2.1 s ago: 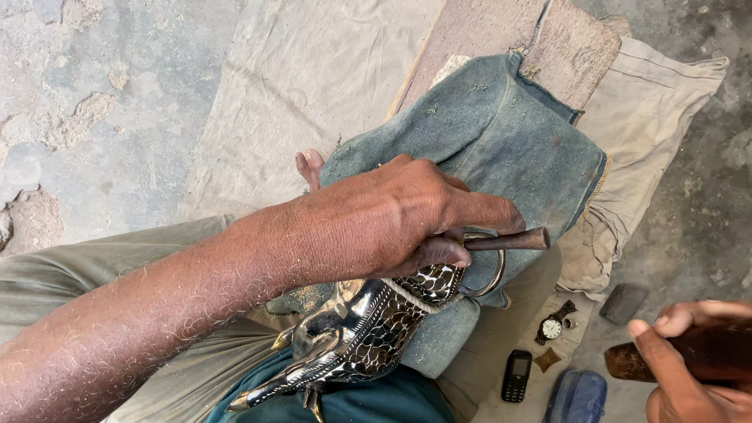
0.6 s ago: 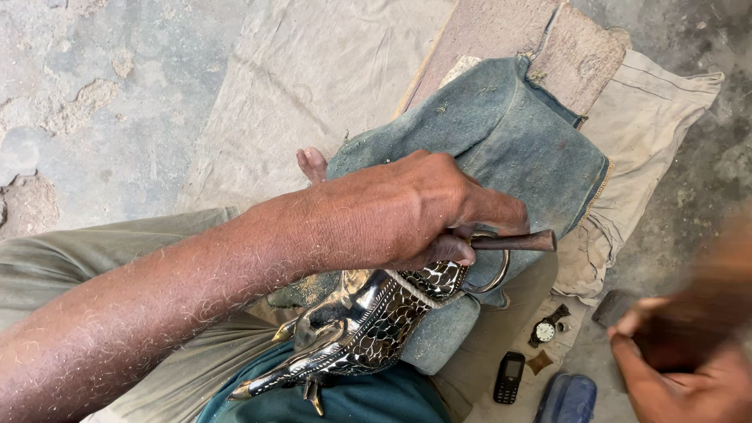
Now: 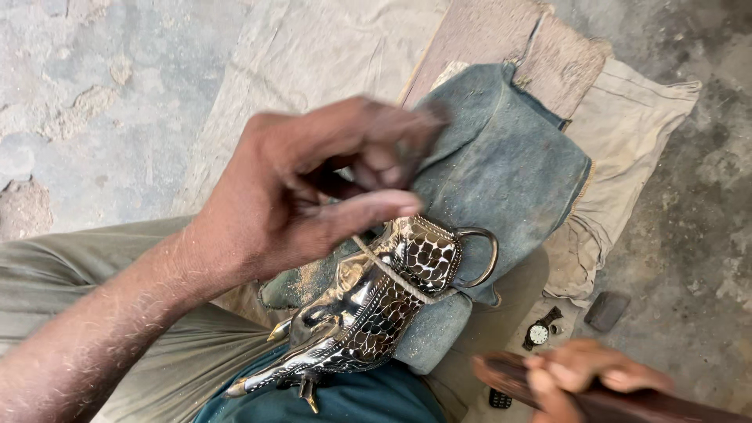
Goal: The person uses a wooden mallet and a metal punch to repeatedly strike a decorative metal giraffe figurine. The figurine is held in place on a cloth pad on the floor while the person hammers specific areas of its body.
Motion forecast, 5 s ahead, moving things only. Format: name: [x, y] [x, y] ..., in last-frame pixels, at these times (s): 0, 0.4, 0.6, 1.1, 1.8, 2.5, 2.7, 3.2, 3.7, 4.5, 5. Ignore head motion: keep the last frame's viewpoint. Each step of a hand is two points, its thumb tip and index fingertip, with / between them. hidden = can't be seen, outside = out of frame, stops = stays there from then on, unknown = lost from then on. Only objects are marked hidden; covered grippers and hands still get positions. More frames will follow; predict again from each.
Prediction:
wooden mallet: [629, 403] [569, 288] [565, 284] [571, 277] [654, 403] [569, 373] [653, 410] [601, 393] [638, 418] [629, 409] [549, 352]
metal punch: [421, 147] [438, 183] [445, 198] [460, 231] [492, 278] [489, 299] [492, 297] [492, 299] [488, 297] stops
left hand: [399, 221]/[419, 151] outside/[412, 382] outside [443, 265]/[458, 228] [466, 291]/[528, 272] [471, 296]/[517, 282] [467, 284]/[514, 279] [461, 303]/[532, 295] [455, 299]/[523, 290] [450, 301]/[529, 285] [451, 303]/[533, 286]
right hand: [530, 361]/[582, 348] [478, 299]/[497, 278] [478, 292]/[497, 271] [496, 316]/[520, 282] [527, 402]/[578, 395] [531, 417]/[571, 397] [533, 420]/[567, 412] [538, 407]/[581, 400] [515, 402]/[547, 408] [516, 396]/[549, 396] [504, 400]/[535, 375]

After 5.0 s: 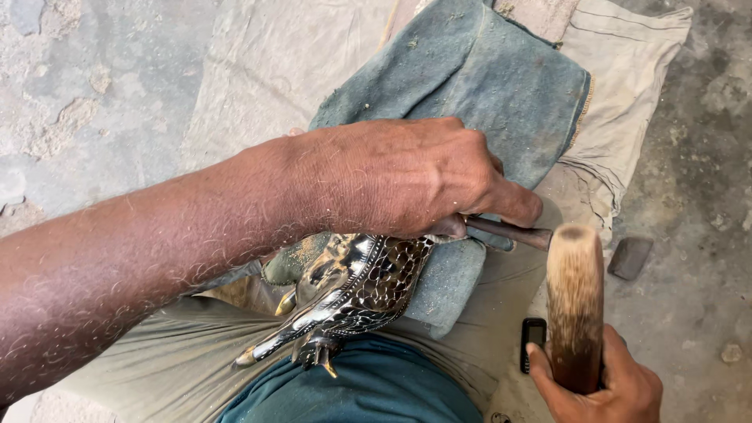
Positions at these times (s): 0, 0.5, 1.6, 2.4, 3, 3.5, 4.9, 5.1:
wooden mallet: [576, 308] [664, 372] [592, 299] [654, 307] [690, 332] [595, 289] [701, 347] [659, 306]
metal punch: [503, 230] [505, 225] [499, 209] [497, 225] stops
left hand: [464, 250]/[549, 216] [469, 237]/[548, 206] [485, 235]/[543, 185] [468, 200]/[526, 204] [475, 217]/[531, 201] [475, 222]/[538, 206] [466, 205]/[540, 197] [472, 230]/[535, 206]
right hand: [537, 364]/[565, 334] [554, 355]/[576, 365] [539, 341]/[560, 309] [574, 359]/[605, 340] [569, 343]/[610, 334] [554, 351]/[588, 335] [563, 358]/[612, 341] [577, 342]/[610, 335]

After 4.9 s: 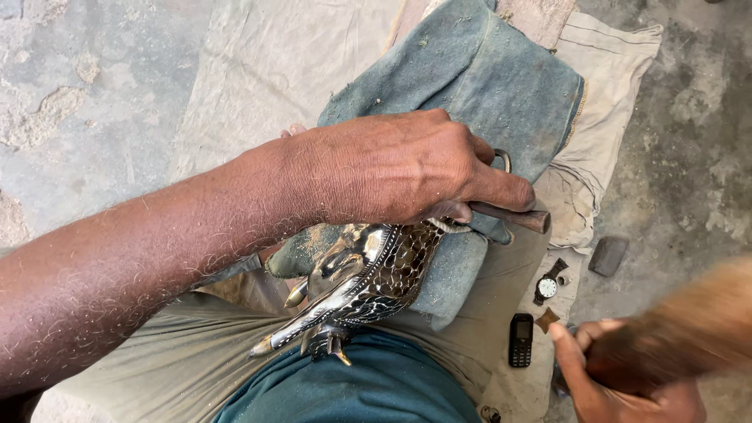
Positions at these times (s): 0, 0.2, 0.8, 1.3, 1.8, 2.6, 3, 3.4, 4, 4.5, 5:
wooden mallet: [676, 335] [639, 297] [672, 337] [583, 289] [676, 347] [683, 321] [640, 301] [677, 348] [634, 295] [500, 251] [490, 249]
metal punch: [503, 214] [502, 216] [506, 210] [498, 215] [502, 207] [504, 213] [497, 215] [494, 208] [434, 222] [319, 270] [319, 255]
left hand: [470, 199]/[539, 192] [477, 223]/[535, 200] [484, 216]/[544, 193] [471, 225]/[537, 197] [477, 220]/[537, 188] [481, 216]/[539, 195] [476, 225]/[541, 197] [471, 217]/[522, 186] [403, 232]/[431, 213] [312, 294]/[303, 263] [307, 286]/[301, 253]
right hand: [551, 349]/[596, 331] [565, 333]/[596, 326] [565, 333]/[592, 330] [561, 330]/[591, 315] [590, 344]/[620, 324] [570, 329]/[600, 330] [560, 316]/[594, 315] [604, 339]/[615, 319] [572, 284]/[600, 281] [475, 255]/[476, 253] [471, 248]/[468, 250]

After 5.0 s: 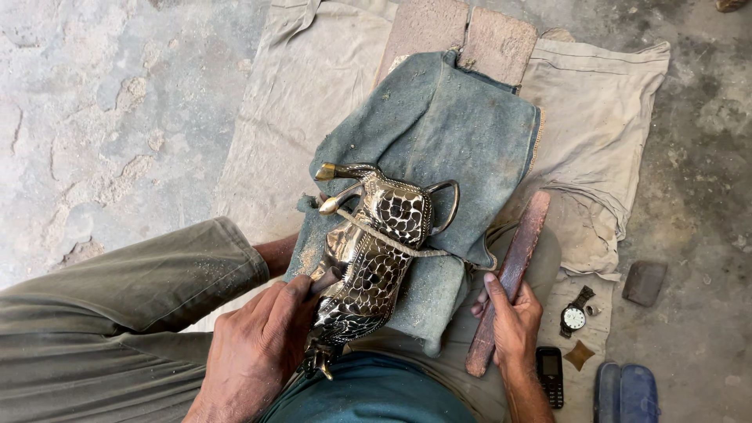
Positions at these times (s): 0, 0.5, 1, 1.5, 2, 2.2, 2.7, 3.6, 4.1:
wooden mallet: [511, 278] [509, 282] [513, 283] [634, 258] [597, 294] [692, 321] [640, 351] [685, 280] [616, 362]
metal punch: [323, 283] [311, 308] [354, 159] [449, 214] [451, 221] [459, 232] [421, 184] [459, 224] [373, 143]
left hand: [313, 312]/[305, 281] [311, 305]/[308, 273] [366, 204]/[365, 188] [440, 248]/[435, 213] [442, 248]/[460, 210] [437, 254]/[458, 224] [437, 223]/[431, 200] [442, 249]/[466, 213] [383, 190]/[368, 166]
right hand: [490, 277]/[489, 280] [487, 281]/[487, 281] [490, 285]/[492, 285] [568, 327]/[605, 286] [614, 347]/[620, 314] [613, 342]/[636, 319] [546, 338]/[575, 335] [602, 348]/[629, 323] [521, 353]/[540, 347]

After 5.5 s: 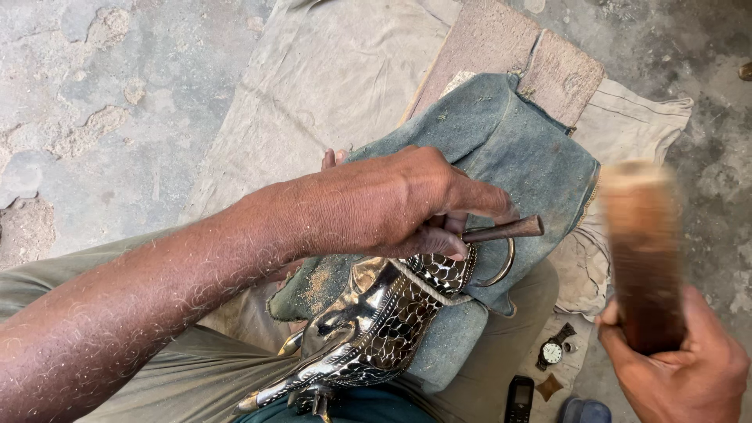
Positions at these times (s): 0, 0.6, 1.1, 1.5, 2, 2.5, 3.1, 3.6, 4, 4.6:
wooden mallet: [645, 258] [690, 325] [689, 334] [678, 301] [657, 334] [645, 364] [672, 382] outside outside outside
metal punch: [498, 231] [503, 231] [505, 232] [490, 251] [504, 278] [508, 289] [515, 295] [519, 293] [512, 292] [502, 292]
left hand: [473, 260]/[519, 215] [473, 264]/[531, 214] [469, 256]/[526, 210] [463, 280]/[500, 236] [469, 293]/[534, 273] [478, 295]/[549, 272] [487, 291]/[549, 282] [481, 300]/[547, 278] [484, 287]/[552, 274] [476, 299]/[547, 277]
right hand: [607, 330]/[624, 295] [618, 328]/[647, 294] [609, 315]/[646, 291] [584, 354]/[616, 329] [596, 393]/[638, 369] [608, 397]/[662, 373] [627, 418]/[667, 407] [623, 417]/[672, 404] [620, 414]/[661, 408] [604, 399]/[649, 393]

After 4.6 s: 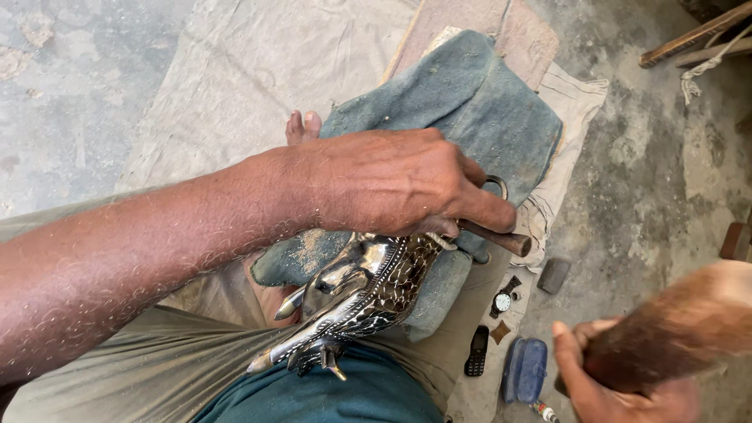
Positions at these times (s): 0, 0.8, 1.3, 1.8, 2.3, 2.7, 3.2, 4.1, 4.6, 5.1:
wooden mallet: [664, 331] [659, 318] [584, 298] [602, 288] [643, 286] [642, 318] [629, 259] [634, 313] [622, 340] [552, 300]
metal punch: [491, 235] [495, 230] [487, 223] [486, 216] [484, 211] [487, 211] [481, 167] [478, 200] [477, 215] [483, 227]
left hand: [469, 243]/[529, 219] [470, 238]/[516, 213] [458, 239]/[508, 207] [460, 231]/[516, 201] [452, 229]/[494, 200] [458, 227]/[508, 200] [456, 201]/[467, 164] [448, 228]/[485, 189] [453, 235]/[501, 204] [463, 223]/[487, 216]
right hand: [555, 328]/[590, 318] [562, 338]/[594, 323] [556, 338]/[581, 322] [545, 329]/[574, 311] [545, 317]/[569, 306] [550, 326]/[584, 297] [574, 325]/[600, 281] [560, 319]/[606, 295] [538, 333]/[561, 343] [506, 339]/[530, 332]

